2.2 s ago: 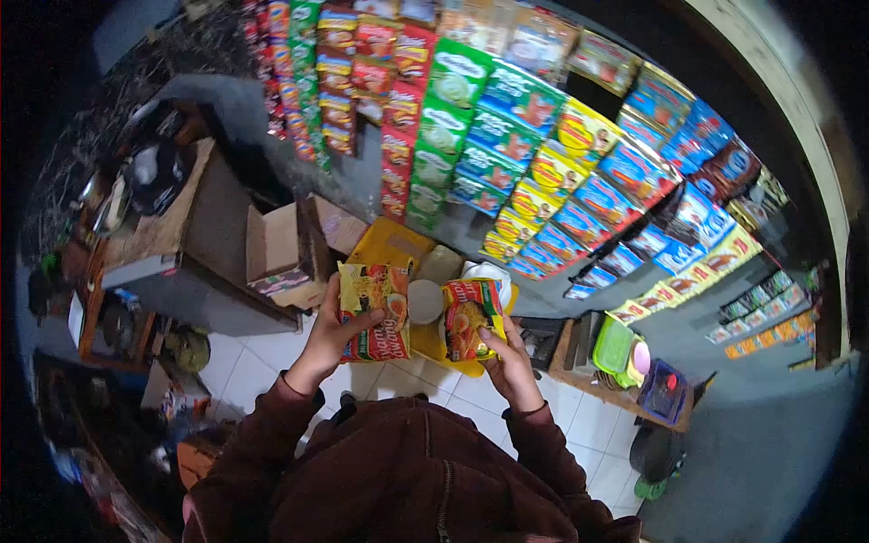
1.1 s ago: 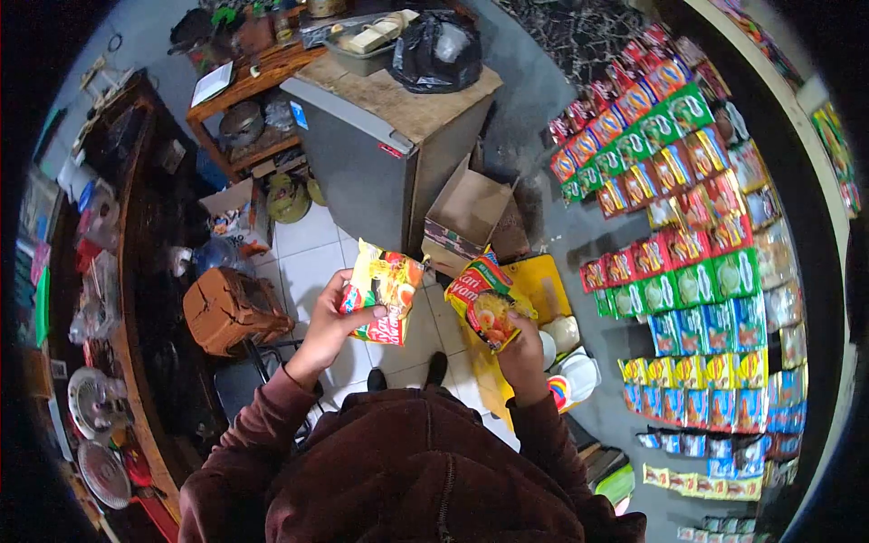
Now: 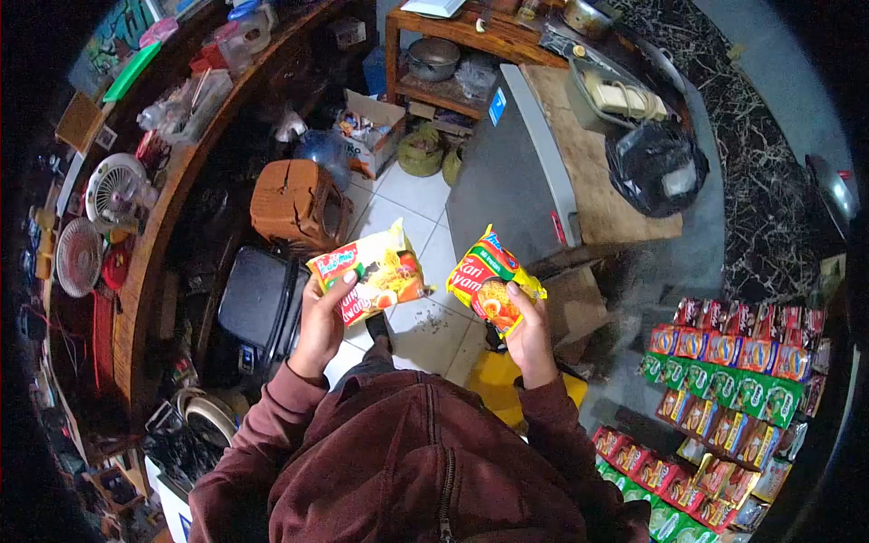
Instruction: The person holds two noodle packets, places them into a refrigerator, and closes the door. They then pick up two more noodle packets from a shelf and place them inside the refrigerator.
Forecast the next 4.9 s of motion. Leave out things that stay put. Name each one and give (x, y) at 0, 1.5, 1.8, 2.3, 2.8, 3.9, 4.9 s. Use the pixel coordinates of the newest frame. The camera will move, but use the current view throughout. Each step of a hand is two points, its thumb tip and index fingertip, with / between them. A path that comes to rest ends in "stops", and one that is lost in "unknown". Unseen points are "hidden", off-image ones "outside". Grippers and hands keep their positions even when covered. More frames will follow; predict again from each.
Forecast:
pale yellow Ayam Bawang noodle packet: (369, 276) (408, 38) (402, 18) (454, 8) (495, 20) outside (487, 52)
yellow and red Kari Ayam noodle packet: (493, 282) (491, 58) (489, 51) (515, 68) (518, 80) (495, 73) (435, 180)
gray refrigerator door: (505, 183) (505, 183) (505, 183) (505, 183) (505, 183) (517, 199) (470, 254)
left hand: (350, 273)/(350, 259) (397, 45)/(397, 48) (392, 30)/(396, 32) (445, 23)/(447, 28) (483, 32)/(485, 38) (497, 29)/(503, 35) (491, 92)/(499, 104)
right hand: (510, 287)/(506, 271) (501, 55)/(503, 59) (500, 47)/(504, 51) (523, 67)/(525, 70) (527, 77)/(530, 85) (505, 68)/(507, 81) (439, 189)/(442, 199)

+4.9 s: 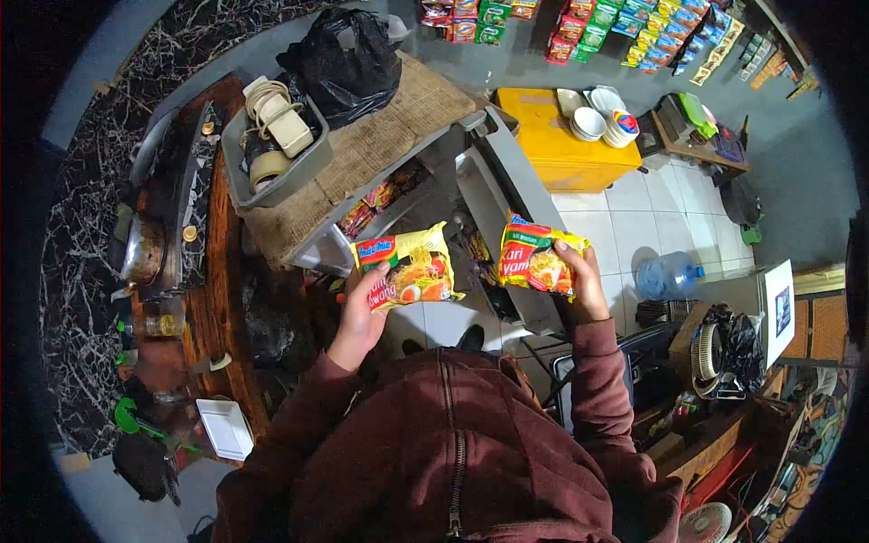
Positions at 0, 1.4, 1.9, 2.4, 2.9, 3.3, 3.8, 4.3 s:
pale yellow Ayam Bawang noodle packet: (403, 269) (415, 233) (405, 202) (406, 194) (401, 194) (415, 203) stops
yellow and red Kari Ayam noodle packet: (539, 257) (467, 273) (460, 257) (460, 252) (460, 250) (458, 249) (461, 249) (458, 242)
gray refrigerator door: (513, 217) (543, 237) stops
left hand: (379, 266)/(385, 252) (399, 242)/(395, 239) (383, 208)/(380, 203) (415, 173)/(408, 161) (419, 187)/(416, 167) (420, 175)/(410, 163) (436, 203)/(434, 200) (452, 255)/(454, 230)
right hand: (558, 242)/(551, 240) (476, 274)/(476, 277) (461, 259)/(464, 261) (460, 256)/(461, 253) (460, 252)/(460, 251) (460, 252)/(460, 251) (464, 244)/(462, 249) (466, 235)/(461, 244)

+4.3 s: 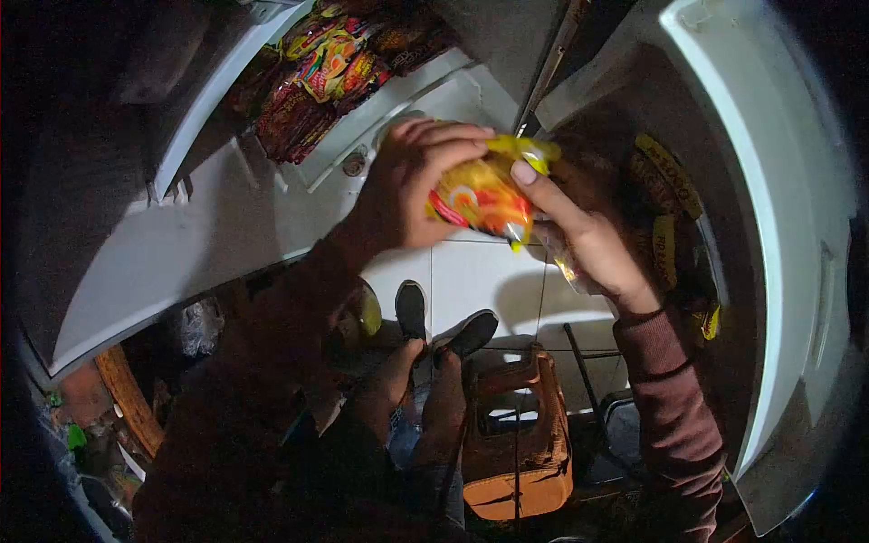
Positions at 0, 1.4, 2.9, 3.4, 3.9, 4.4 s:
yellow and red Kari Ayam noodle packet: (486, 190) (318, 51) hidden hidden hidden hidden
left hand: (469, 214)/(479, 148) (434, 148)/(420, 104) unknown
right hand: (517, 170)/(499, 190) (525, 193)/(514, 184) unknown

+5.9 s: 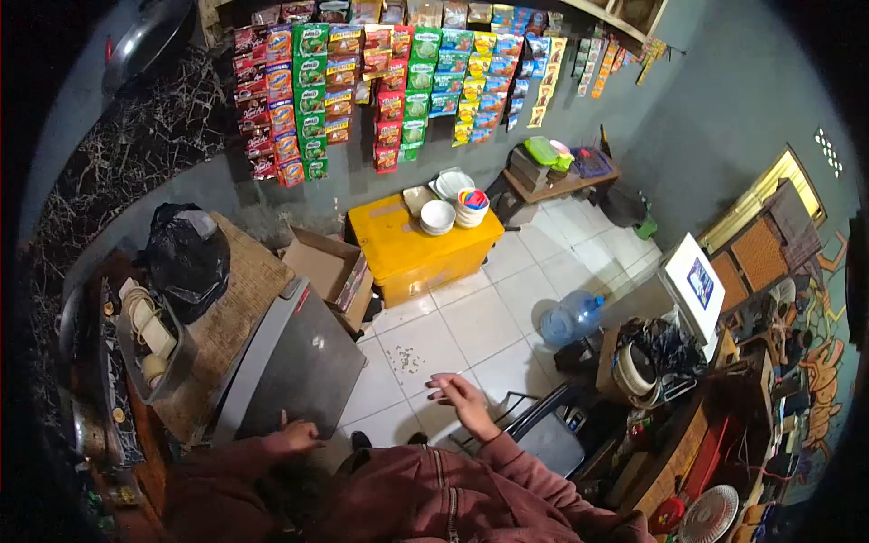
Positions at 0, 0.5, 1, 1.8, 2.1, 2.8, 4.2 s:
left hand: (322, 445)/(310, 436) (340, 359)/(340, 356) (343, 351)/(337, 352) (509, 215)/(506, 205) (528, 162)/(526, 150) (467, 54)/(470, 41) outside
right hand: (442, 381)/(433, 378) (448, 335)/(438, 334) (459, 295)/(451, 293) (561, 206)/(547, 206) (579, 156)/(563, 150) (531, 48)/(522, 31) outside

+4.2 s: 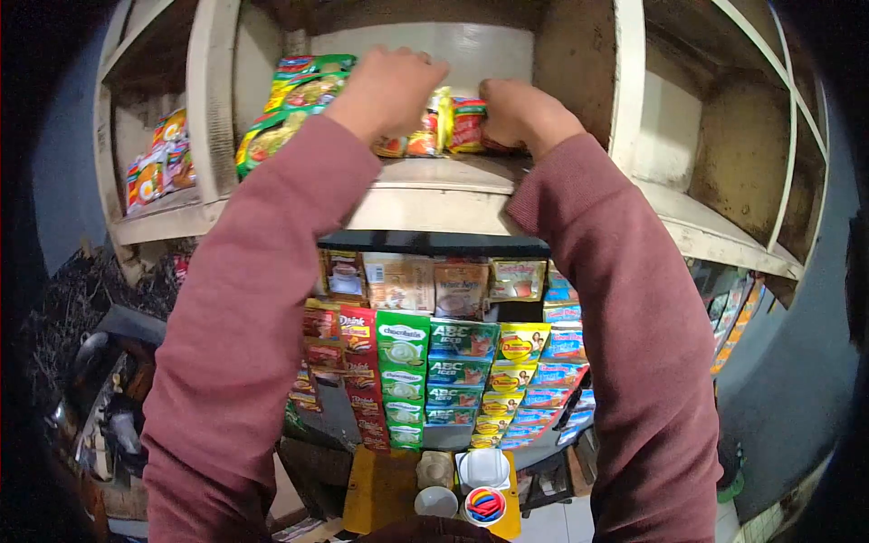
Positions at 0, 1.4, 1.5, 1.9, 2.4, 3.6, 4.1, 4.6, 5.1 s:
pale yellow Ayam Bawang noodle packet: (418, 125) (431, 110) (440, 96) (432, 53) (405, 24) (389, 512) outside outside hidden
yellow and red Kari Ayam noodle packet: (470, 125) (487, 80) (485, 49) outside outside (485, 497) (459, 520) outside outside
left hand: (397, 105)/(435, 73) (414, 119)/(428, 72) (440, 101)/(439, 50) (440, 49)/(414, 17) (402, 6)/outside (386, 503)/(383, 485) outside outside unknown
right hand: (499, 126)/(495, 104) (490, 96)/(502, 71) (488, 70)/(508, 45) outside outside (493, 505)/(499, 485) (465, 530)/(464, 509) outside outside

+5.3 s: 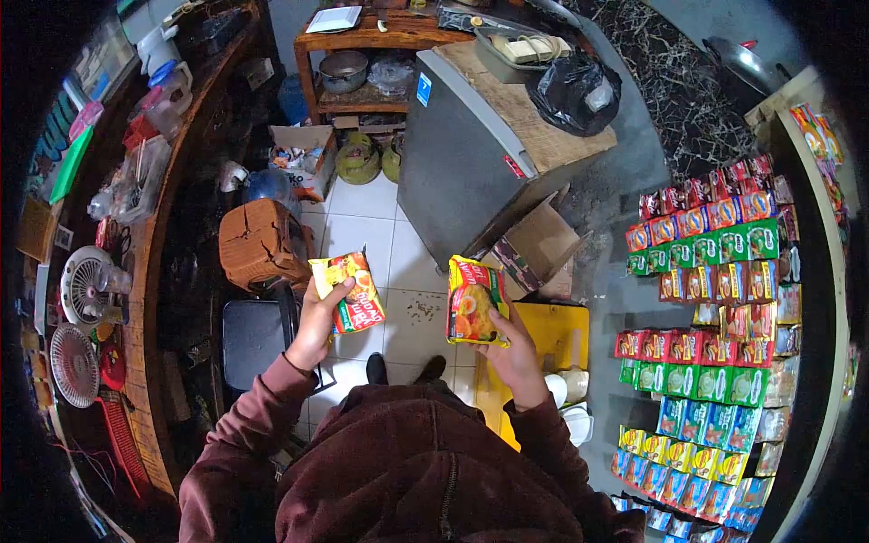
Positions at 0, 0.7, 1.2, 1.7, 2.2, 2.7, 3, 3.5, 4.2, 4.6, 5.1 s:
pale yellow Ayam Bawang noodle packet: (349, 292) (438, 243) (385, 221) (284, 162) (276, 134) (316, 85) (331, 58) (339, 36) (394, 32) (404, 32) (391, 26)
yellow and red Kari Ayam noodle packet: (478, 301) (528, 247) (483, 209) (384, 132) (374, 117) (398, 86) (414, 58) (421, 45) (440, 56) (446, 50) (440, 48)
left hand: (350, 282)/(346, 270) (444, 233)/(431, 220) (399, 218)/(375, 200) (288, 159)/(280, 148) (279, 132)/(274, 123) (317, 81)/(315, 77) (333, 54)/(330, 54) (340, 34)/(341, 34) (395, 29)/(398, 31) (407, 28)/(412, 32) (391, 21)/(400, 27)
right hand: (495, 315)/(493, 291) (544, 252)/(534, 236) (492, 221)/(491, 206) (389, 140)/(396, 132) (375, 124)/(392, 117) (401, 87)/(412, 82) (414, 54)/(423, 54) (417, 44)/(431, 41) (437, 55)/(453, 52) (445, 47)/(459, 49) (439, 41)/(456, 50)

